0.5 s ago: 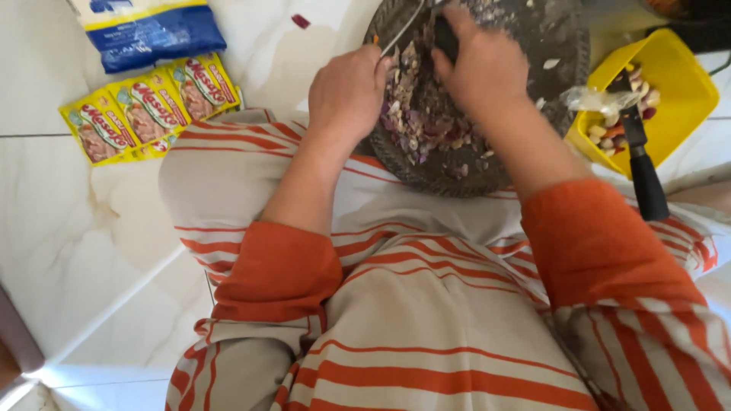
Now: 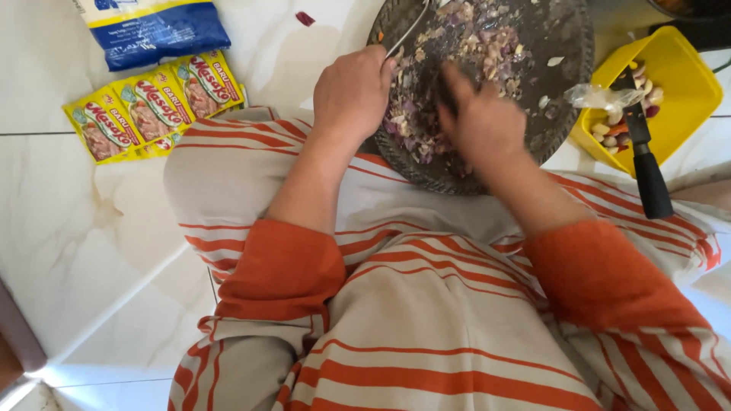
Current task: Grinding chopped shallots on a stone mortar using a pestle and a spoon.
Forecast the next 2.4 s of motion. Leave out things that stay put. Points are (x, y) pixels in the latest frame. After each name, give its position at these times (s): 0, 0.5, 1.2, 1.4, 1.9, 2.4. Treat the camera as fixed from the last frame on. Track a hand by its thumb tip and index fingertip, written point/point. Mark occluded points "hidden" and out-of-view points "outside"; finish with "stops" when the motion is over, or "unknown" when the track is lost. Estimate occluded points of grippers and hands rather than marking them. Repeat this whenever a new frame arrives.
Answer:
dark stone pestle: (448, 91) (446, 125) (463, 108) (463, 39) (480, 61) (451, 120)
metal spoon: (408, 32) (408, 37) (416, 30) (418, 25) (424, 39) (418, 44)
left hand: (388, 64)/(378, 76) (387, 67)/(378, 77) (387, 71)/(377, 84) (386, 69)/(376, 82) (390, 76)/(383, 95) (388, 75)/(381, 93)
right hand: (445, 107)/(452, 62) (444, 135)/(450, 95) (456, 116)/(469, 78) (458, 58)/(468, 11) (471, 82)/(484, 42) (451, 131)/(457, 99)

